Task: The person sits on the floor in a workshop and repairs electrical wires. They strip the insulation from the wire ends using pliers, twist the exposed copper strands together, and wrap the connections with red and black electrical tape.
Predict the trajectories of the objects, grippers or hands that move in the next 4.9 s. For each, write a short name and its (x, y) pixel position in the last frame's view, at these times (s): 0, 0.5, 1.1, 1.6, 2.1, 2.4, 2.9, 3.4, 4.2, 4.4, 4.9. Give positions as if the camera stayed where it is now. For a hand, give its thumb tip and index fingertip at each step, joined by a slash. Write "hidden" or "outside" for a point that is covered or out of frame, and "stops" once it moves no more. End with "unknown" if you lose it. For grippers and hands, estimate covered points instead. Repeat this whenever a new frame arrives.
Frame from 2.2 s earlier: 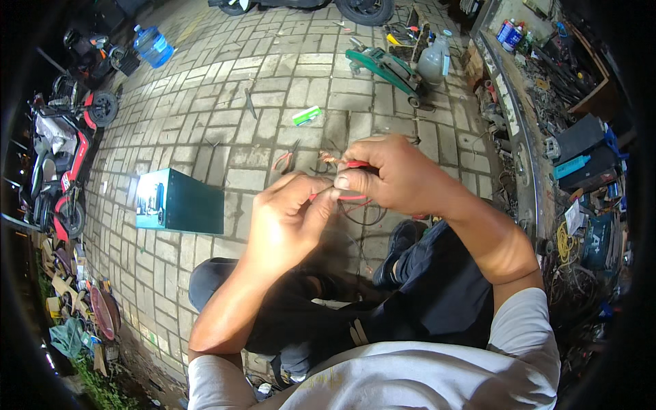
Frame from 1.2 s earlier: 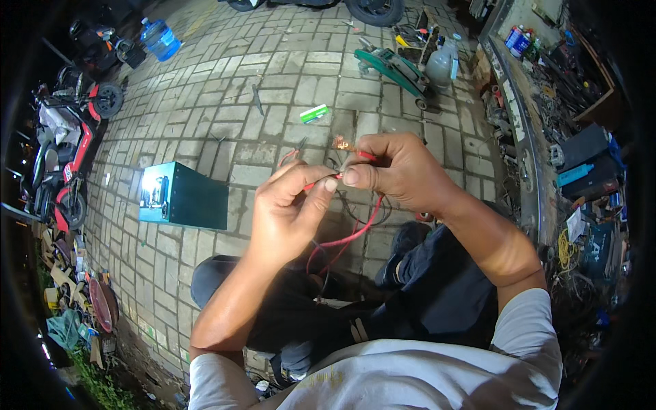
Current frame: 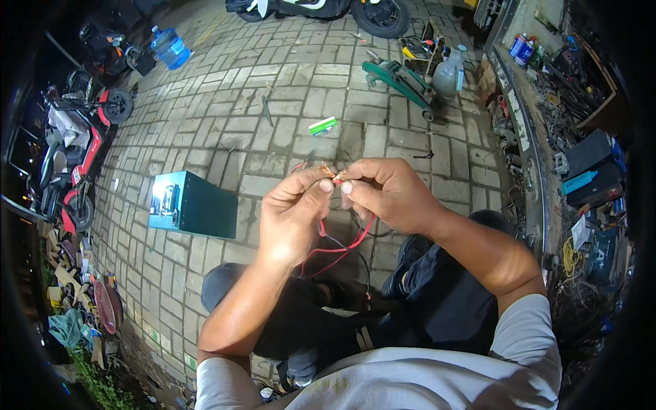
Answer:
red wire with black lead: (336, 182) (345, 190) (354, 210) (353, 219) (356, 215) (353, 212) (357, 202) (321, 181) (324, 180) (333, 174) (338, 172)
left hand: (326, 186)/(331, 172) (342, 190)/(342, 189) (342, 213)/(348, 208) (352, 226)/(355, 229) (353, 227)/(349, 223) (346, 221)/(346, 214) (344, 215)/(347, 202) (315, 186)/(325, 186) (322, 186)/(335, 188) (335, 171)/(343, 166) (347, 179)/(342, 181)
right hand: (346, 189)/(338, 191) (349, 186)/(346, 190) (357, 195)/(360, 203) (361, 221)/(358, 218) (363, 215)/(363, 212) (358, 206)/(366, 218) (370, 204)/(371, 200) (348, 161)/(349, 145) (344, 198)/(337, 187) (347, 191)/(346, 188) (352, 190)/(359, 197)

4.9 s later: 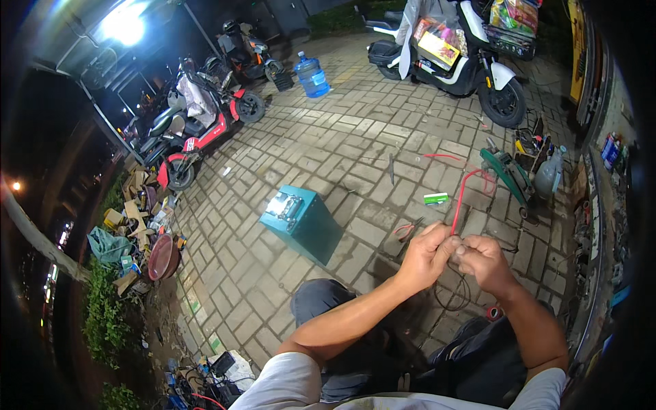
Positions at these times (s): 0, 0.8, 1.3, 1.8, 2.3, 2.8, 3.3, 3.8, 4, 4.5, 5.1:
red wire with black lead: (453, 236) (433, 246) (441, 235) (410, 223) (385, 198) (366, 219) (351, 231) (376, 211) (394, 229) (414, 259) (420, 264)
orange-handled long-nose pliers: (407, 230) (407, 230) (407, 230) (407, 230) (407, 230) (407, 230) (411, 230) (468, 184) (465, 227) (460, 250) (460, 255)
left hand: (458, 242)/(454, 243) (431, 225)/(437, 236) (447, 235)/(449, 234) (411, 228)/(413, 235) (385, 212)/(385, 221) (364, 223)/(375, 229) (358, 233)/(365, 241) (374, 209)/(385, 222) (388, 217)/(401, 235) (405, 241)/(436, 246) (413, 244)/(448, 246)
right hand: (458, 251)/(460, 259) (446, 256)/(450, 242) (448, 251)/(446, 259) (539, 247)/(539, 252) (486, 332)/(492, 333) (428, 255)/(432, 254) (411, 238)/(412, 246) (468, 212)/(461, 201) (462, 245)/(461, 235) (466, 250)/(466, 229) (463, 255)/(468, 234)

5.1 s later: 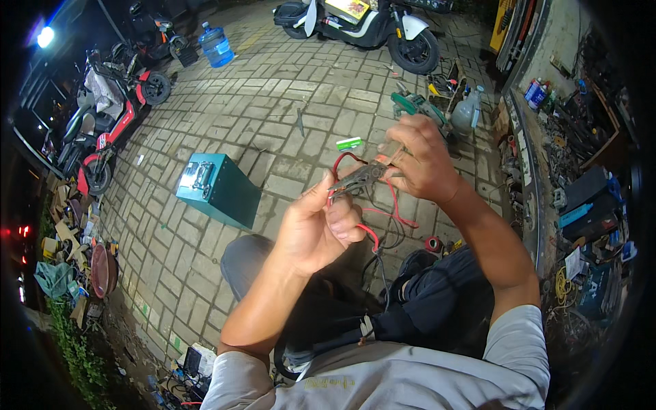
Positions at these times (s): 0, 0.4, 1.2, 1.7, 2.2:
red wire with black lead: (333, 190) (330, 169) (315, 140) (319, 148) (307, 156)
orange-handled long-nose pliers: (373, 170) (376, 172) (361, 171) (350, 179) (368, 165)
left hand: (320, 169)/(360, 167) (324, 164)/(336, 178) (319, 140)/(329, 152) (324, 147)/(322, 155) (300, 143)/(314, 156)
right hand: (381, 178)/(380, 155) (387, 181)/(391, 164) (356, 194)/(363, 178) (344, 207)/(355, 215) (374, 191)/(371, 170)

